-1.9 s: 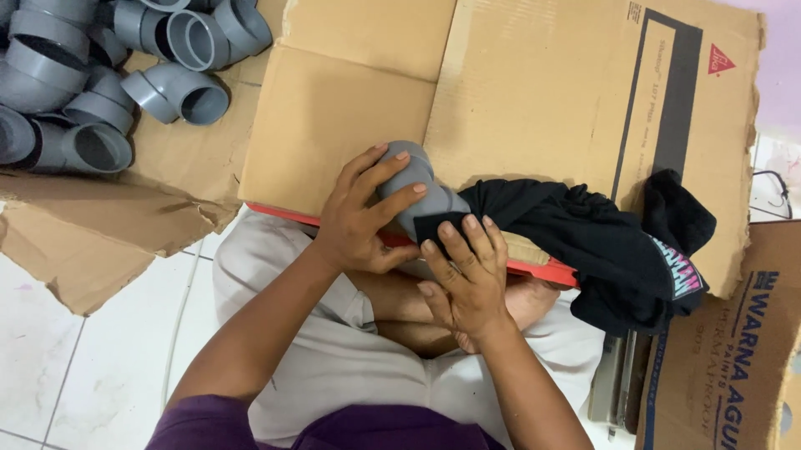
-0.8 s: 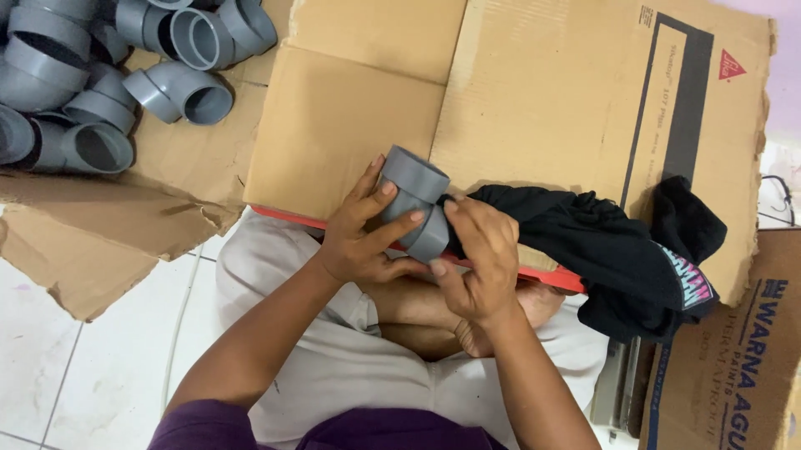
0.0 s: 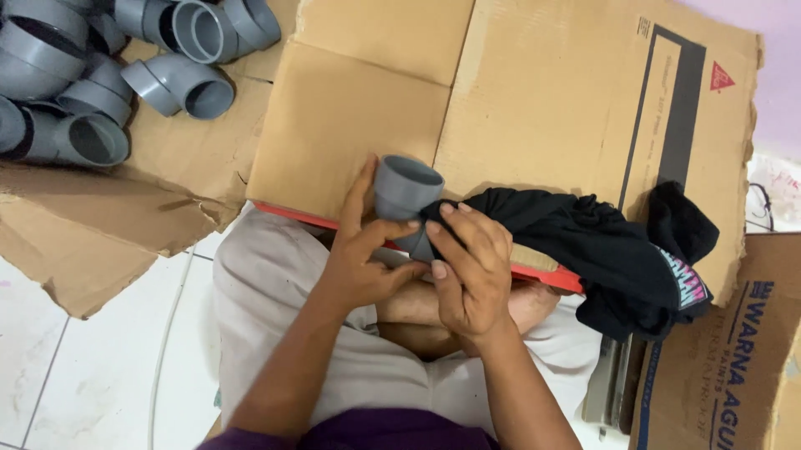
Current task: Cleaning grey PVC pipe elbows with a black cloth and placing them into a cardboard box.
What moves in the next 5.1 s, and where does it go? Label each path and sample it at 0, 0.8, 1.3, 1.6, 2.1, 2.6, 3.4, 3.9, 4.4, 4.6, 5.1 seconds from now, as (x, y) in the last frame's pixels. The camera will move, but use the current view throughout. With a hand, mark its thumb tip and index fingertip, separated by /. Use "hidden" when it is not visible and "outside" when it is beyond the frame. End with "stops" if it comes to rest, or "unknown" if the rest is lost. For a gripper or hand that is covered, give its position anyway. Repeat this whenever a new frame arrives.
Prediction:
grey PVC pipe elbow: (407, 204) (418, 212) (416, 237) (430, 211) (419, 210) (422, 220) (447, 191) (454, 189) (442, 170) (443, 178) (438, 188)
left hand: (434, 263)/(419, 224) (428, 272)/(389, 164) (425, 272)/(406, 201) (428, 247)/(414, 196) (416, 248)/(413, 213) (422, 248)/(415, 221) (429, 234)/(437, 215) (415, 213)/(433, 189) (433, 206)/(451, 175) (423, 209)/(441, 179) (456, 228)/(472, 178)
right hand: (439, 261)/(428, 226) (446, 258)/(433, 256) (460, 237)/(450, 223) (454, 247)/(452, 240) (434, 254)/(423, 241) (474, 230)/(469, 204) (477, 233)/(475, 222) (470, 228)/(466, 219) (464, 231)/(464, 215) (480, 223)/(476, 208) (467, 224)/(470, 191)

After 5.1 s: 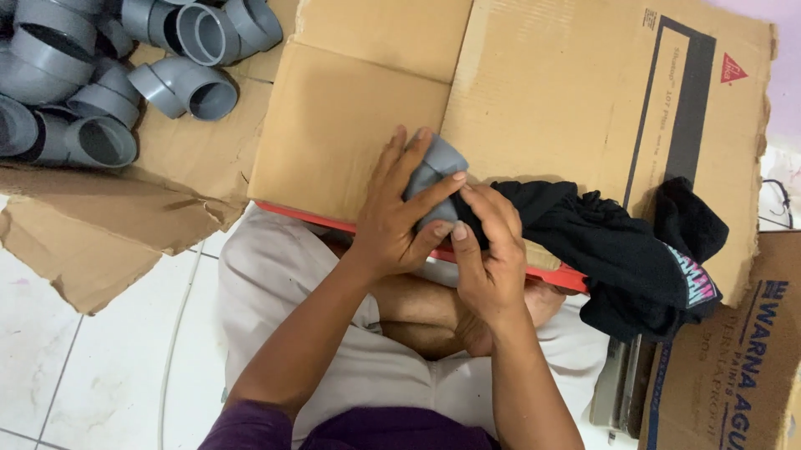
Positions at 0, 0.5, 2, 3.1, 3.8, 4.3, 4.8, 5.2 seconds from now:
grey PVC pipe elbow: (432, 185) (422, 202) (422, 195) (420, 203) stops
left hand: (449, 225)/(465, 175) (419, 202)/(428, 174) (403, 198)/(437, 215) (417, 200)/(433, 163) (405, 206)/(417, 180) (425, 216)/(428, 180) (422, 212)/(429, 175) (420, 214)/(431, 174)
right hand: (461, 221)/(464, 187) (466, 217)/(457, 193) (466, 218)/(458, 192) (459, 227)/(443, 210) (454, 227)/(450, 205) stops

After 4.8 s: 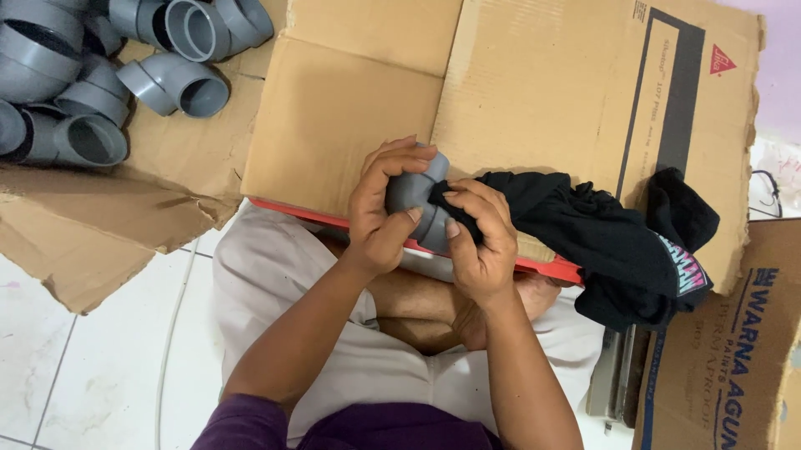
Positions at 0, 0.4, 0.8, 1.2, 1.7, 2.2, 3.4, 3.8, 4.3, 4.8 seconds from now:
left hand: (419, 207)/(425, 170) (417, 210)/(427, 169) (424, 212)/(433, 182) (411, 202)/(426, 180) (420, 188)/(436, 172) (434, 200)/(443, 171) (431, 200)/(447, 169) (438, 204)/(452, 166) (434, 219)/(446, 177) (424, 210)/(446, 186)
right hand: (453, 218)/(448, 197) (454, 216)/(449, 196) (457, 215)/(451, 193) (428, 234)/(420, 215) (438, 237)/(429, 227) (446, 234)/(441, 213) (421, 243)/(454, 182) (432, 241)/(446, 221) (429, 249)/(462, 191) (424, 250)/(447, 207)

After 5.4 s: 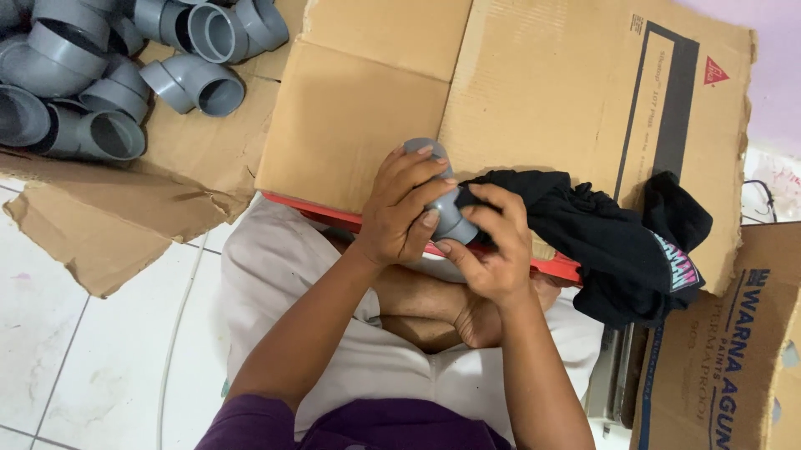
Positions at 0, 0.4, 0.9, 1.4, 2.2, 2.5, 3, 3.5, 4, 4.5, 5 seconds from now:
left hand: (435, 214)/(455, 182) (437, 220)/(453, 187) (437, 220)/(454, 187) (436, 237)/(455, 185) (433, 220)/(453, 187) stops
right hand: (440, 240)/(464, 209) (453, 243)/(463, 215) (445, 241)/(444, 235) (471, 221)/(473, 193) (462, 222)/(471, 195) (448, 241)/(447, 234) (459, 243)/(464, 194) (479, 224)/(462, 219) (445, 241)/(445, 235) (467, 215)/(463, 217) (444, 241)/(443, 238)

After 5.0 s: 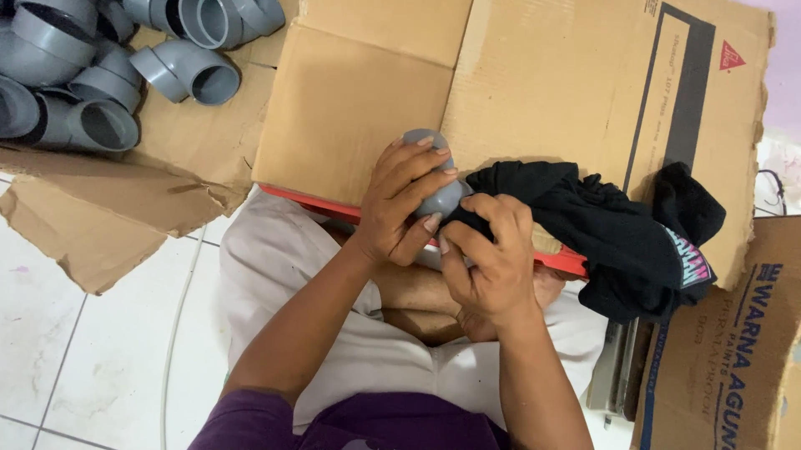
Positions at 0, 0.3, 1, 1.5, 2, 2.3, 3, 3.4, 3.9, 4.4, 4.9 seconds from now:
grey PVC pipe elbow: (434, 185) (436, 185) (436, 186) (437, 181) (447, 178) (443, 174) (440, 172) (452, 174) (443, 165) (540, 203) (666, 268)
black cloth with printed logo: (599, 225) (598, 222) (601, 213) (607, 222) (606, 223) (607, 223) (601, 220) (603, 222) (615, 224) (674, 256) (674, 256)
left hand: (440, 216)/(457, 172) (438, 217)/(457, 174) (437, 219)/(455, 179) (448, 216)/(456, 164) (461, 215)/(476, 167) (455, 206)/(472, 161) (457, 203)/(473, 159) (463, 216)/(472, 154) (449, 191)/(444, 131) (507, 262)/(525, 169) (619, 314)/(648, 246)
right hand: (446, 233)/(445, 230) (464, 220)/(460, 218) (481, 189)/(469, 195) (493, 203)/(476, 174) (480, 221)/(468, 206) (475, 196)/(476, 188) (459, 210)/(473, 189) (467, 219)/(472, 219) (475, 213)/(524, 145) (529, 253)/(619, 184) (637, 312)/(755, 265)

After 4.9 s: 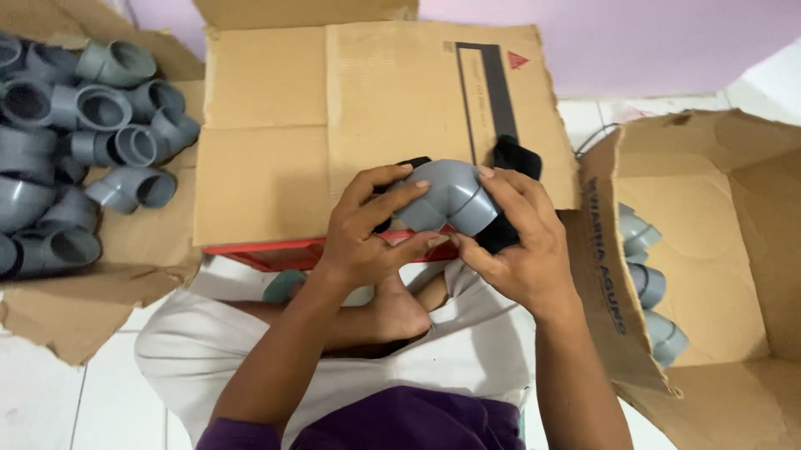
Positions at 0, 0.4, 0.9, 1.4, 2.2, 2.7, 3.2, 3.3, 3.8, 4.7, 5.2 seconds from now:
grey PVC pipe elbow: (446, 195) (552, 227) (702, 294) (733, 296) (693, 179) (688, 193) (690, 230) (678, 233) (668, 228) (666, 225) (694, 218)
left hand: (439, 236)/(423, 184) (530, 264)/(533, 213) (653, 320)/(690, 272) (674, 299)/(712, 276) (659, 189)/(673, 168) (658, 217)/(667, 207) (677, 231)/(657, 236) (670, 238)/(644, 241) (662, 247)/(631, 246) (665, 244)/(649, 241) (681, 250)/(690, 236)
right hand: (452, 231)/(483, 173) (540, 265)/(593, 213) (694, 342)/(745, 288) (726, 336)/(773, 290) (690, 218)/(716, 173) (687, 228)/(703, 191) (681, 260)/(702, 226) (673, 266)/(689, 230) (658, 265)/(672, 223) (669, 254)/(681, 222) (686, 262)/(700, 227)

